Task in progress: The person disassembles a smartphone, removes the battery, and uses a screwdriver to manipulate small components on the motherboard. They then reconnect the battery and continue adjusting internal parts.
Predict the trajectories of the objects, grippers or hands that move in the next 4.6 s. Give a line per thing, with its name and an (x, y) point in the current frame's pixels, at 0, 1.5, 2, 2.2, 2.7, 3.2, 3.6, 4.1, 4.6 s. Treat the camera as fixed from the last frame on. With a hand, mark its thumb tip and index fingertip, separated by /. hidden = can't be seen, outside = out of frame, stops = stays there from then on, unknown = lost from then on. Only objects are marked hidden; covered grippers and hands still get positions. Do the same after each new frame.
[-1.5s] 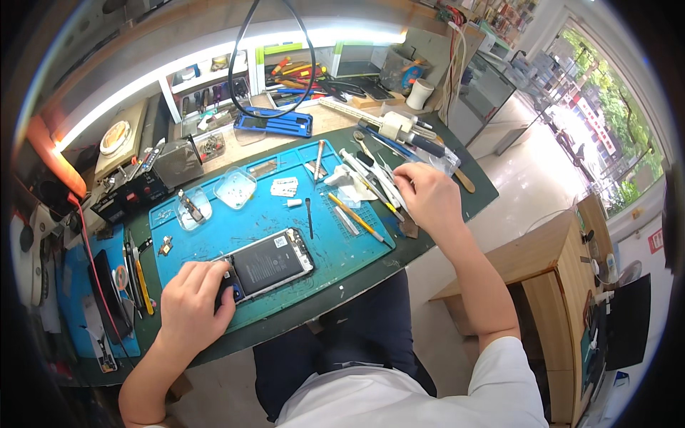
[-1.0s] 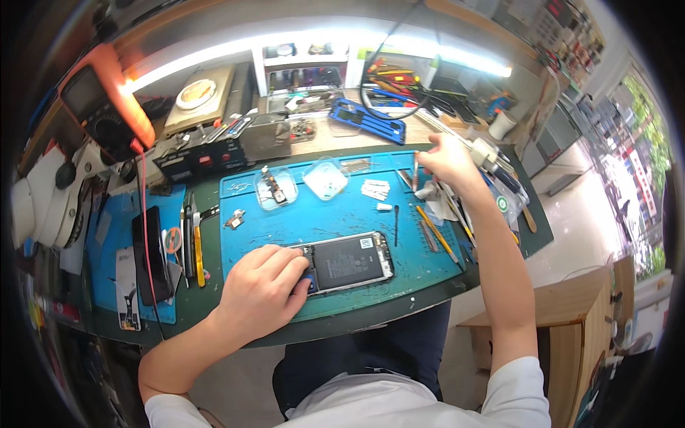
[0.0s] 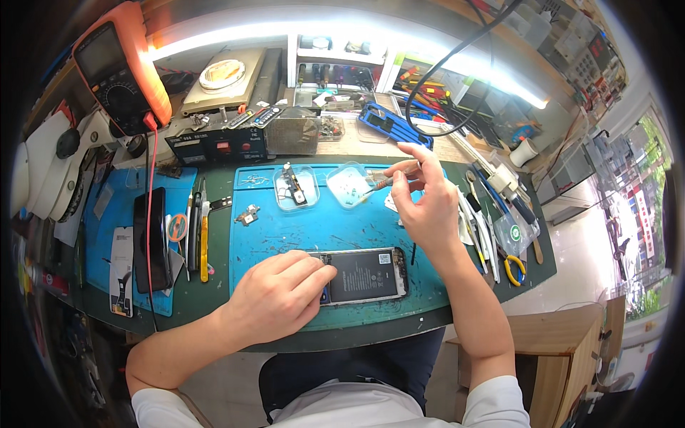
silver and orange precision screwdriver: (387, 182) (360, 249) (360, 244) (366, 247) (354, 261) (346, 258) (340, 255) (337, 250) (335, 250)
left hand: (313, 291)/(332, 274) (318, 265)/(317, 258) (318, 265)/(316, 256) (311, 268)/(318, 249) (303, 268)/(316, 246) (309, 265)/(315, 250) stops
right hand: (395, 175)/(399, 145) (358, 250)/(355, 214) (355, 246)/(362, 203) (358, 248)/(362, 203) (345, 267)/(330, 228) (346, 264)/(323, 229) (332, 267)/(318, 220) (333, 269)/(308, 225) (337, 256)/(318, 200)

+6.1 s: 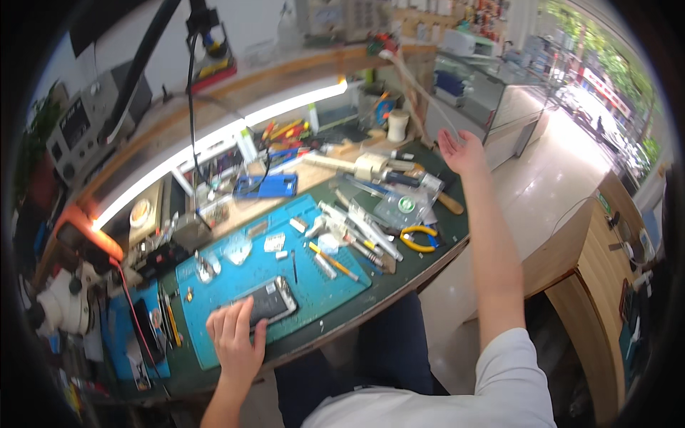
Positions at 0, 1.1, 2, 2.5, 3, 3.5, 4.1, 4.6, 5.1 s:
black phone speaker module: (205, 266) (210, 267) (277, 267) (288, 290) stops
white multi-head charging cable: (441, 113) (402, 97) stops
left hand: (260, 323)/(249, 303) (200, 269)/(209, 257) (264, 283)/(263, 261) (278, 314)/(274, 294) (295, 337)/(299, 305) (291, 335)/(298, 305) (292, 337)/(298, 308) (300, 344)/(295, 307) (229, 283)/(224, 273)
right hand: (460, 130)/(444, 130) (310, 242)/(318, 236) (280, 277)/(268, 248) (292, 296)/(277, 276) (294, 290)/(280, 277) (302, 293)/(286, 277) (311, 293)/(286, 279) (358, 216)/(365, 214) (303, 211)/(298, 189)

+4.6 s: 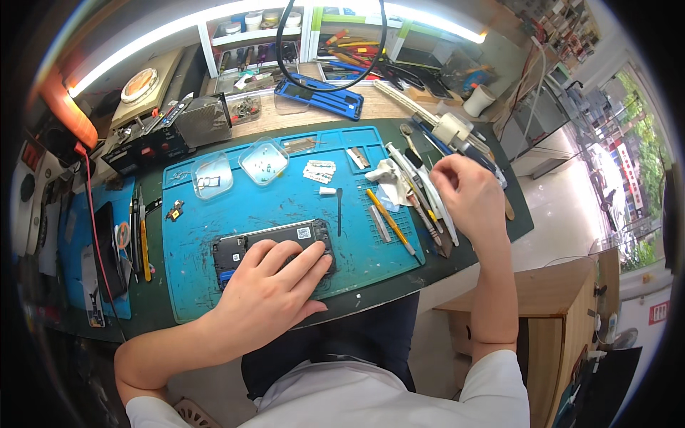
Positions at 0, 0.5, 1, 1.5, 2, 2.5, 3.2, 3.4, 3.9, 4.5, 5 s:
silver and orange precision screwdriver: hidden (402, 154) (306, 133) (301, 148) (293, 160) (307, 167) (328, 178) (335, 182) (326, 186) (341, 190) (349, 210)
slim yellow-handled tool: (393, 224) (393, 224) hidden hidden hidden (390, 201) (380, 160) hidden hidden hidden (385, 160)
left hand: (313, 309)/(324, 264) (240, 209)/(238, 193) (213, 174)/(211, 152) (240, 196)/(242, 178) (256, 196)/(253, 182) (258, 200)/(253, 196) (259, 204)/(255, 200) (275, 217)/(274, 213) (279, 223)/(276, 217) (285, 223)/(282, 217) (307, 247)/(321, 232)
right hand: (430, 178)/(435, 178) (398, 151)/(402, 120) (305, 131)/(303, 110) (306, 142)/(303, 116) (296, 153)/(292, 117) (393, 216)/(407, 207) (372, 138)/(386, 147) (324, 158)/(329, 150) (305, 180)/(317, 136) (321, 192)/(335, 145) (344, 213)/(335, 175)

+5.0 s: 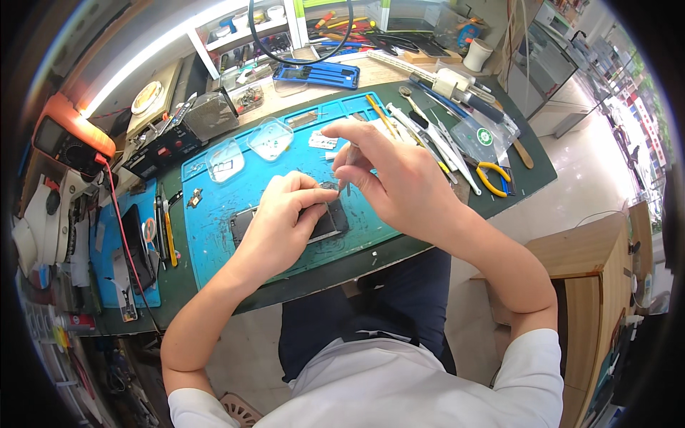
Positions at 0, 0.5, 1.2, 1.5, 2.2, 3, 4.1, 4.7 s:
silver and orange precision screwdriver: (349, 165) (338, 169) (335, 177) hidden hidden hidden hidden hidden
white multi-head charging cable: (528, 51) (528, 51) (528, 51) (528, 51) (528, 51) hidden (524, 210) (451, 224)
left hand: (321, 213)/(333, 197) (320, 218)/(328, 197) (330, 249)/(326, 210) (330, 246)/(325, 209) (328, 245)/(325, 208) (328, 247)/(323, 213) (459, 299)/(463, 267) (434, 328)/(440, 345)
right hand: (346, 170)/(327, 132) (338, 181)/(317, 146) (317, 178)/(302, 126) (325, 182)/(301, 133) (394, 144)/(399, 122) outside (489, 255)/(477, 263) (501, 288)/(499, 292)

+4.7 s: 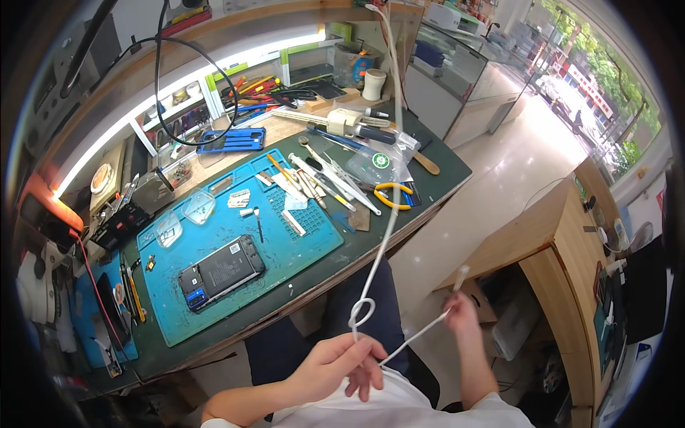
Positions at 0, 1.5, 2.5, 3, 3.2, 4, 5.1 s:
white multi-head charging cable: (383, 246) (402, 206) (399, 192) (395, 156) stops
left hand: (363, 340)/(379, 355) (249, 326)/(246, 307) (260, 302)/(246, 269) (260, 296)/(245, 265) (263, 292)/(246, 259) (219, 310)/(214, 280) (218, 295)/(217, 262)
right hand: (457, 290)/(457, 294) (281, 244)/(278, 242) (278, 248)/(277, 245) (293, 215)/(288, 203) (322, 187)/(319, 178) (266, 283)/(244, 256) (252, 269)/(234, 259)

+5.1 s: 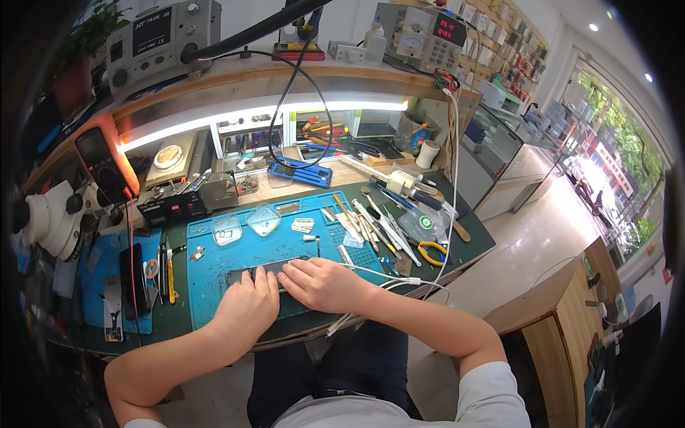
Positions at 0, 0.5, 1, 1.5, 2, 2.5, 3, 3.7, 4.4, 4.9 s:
opened black smartphone: (273, 276) (268, 244) (267, 250) (268, 250) (275, 280) stops
silver and orange precision screwdriver: hidden hidden hidden hidden hidden hidden hidden (289, 199) (295, 217) (299, 209)
clear plastic screw tray: (263, 220) (263, 220) (263, 220) (263, 220) (263, 220) (263, 220) (263, 220) (263, 220) (273, 235) (272, 234)
left hand: (257, 303)/(266, 273) (229, 231)/(228, 213) (253, 255)/(253, 233) (254, 261)/(252, 235) (273, 300)/(263, 245) (298, 325)/(284, 282) (296, 320)/(286, 279) (246, 250)/(248, 240) (259, 255)/(267, 221) (251, 248)/(255, 223)
right hand: (299, 288)/(286, 274) (291, 247)/(288, 241) (296, 250)/(289, 252) (298, 255)/(294, 251) (303, 294)/(286, 277) (363, 207)/(370, 207) (374, 231)/(383, 233) (290, 197)/(293, 179) (295, 210)/(292, 189) (301, 205)/(298, 183)

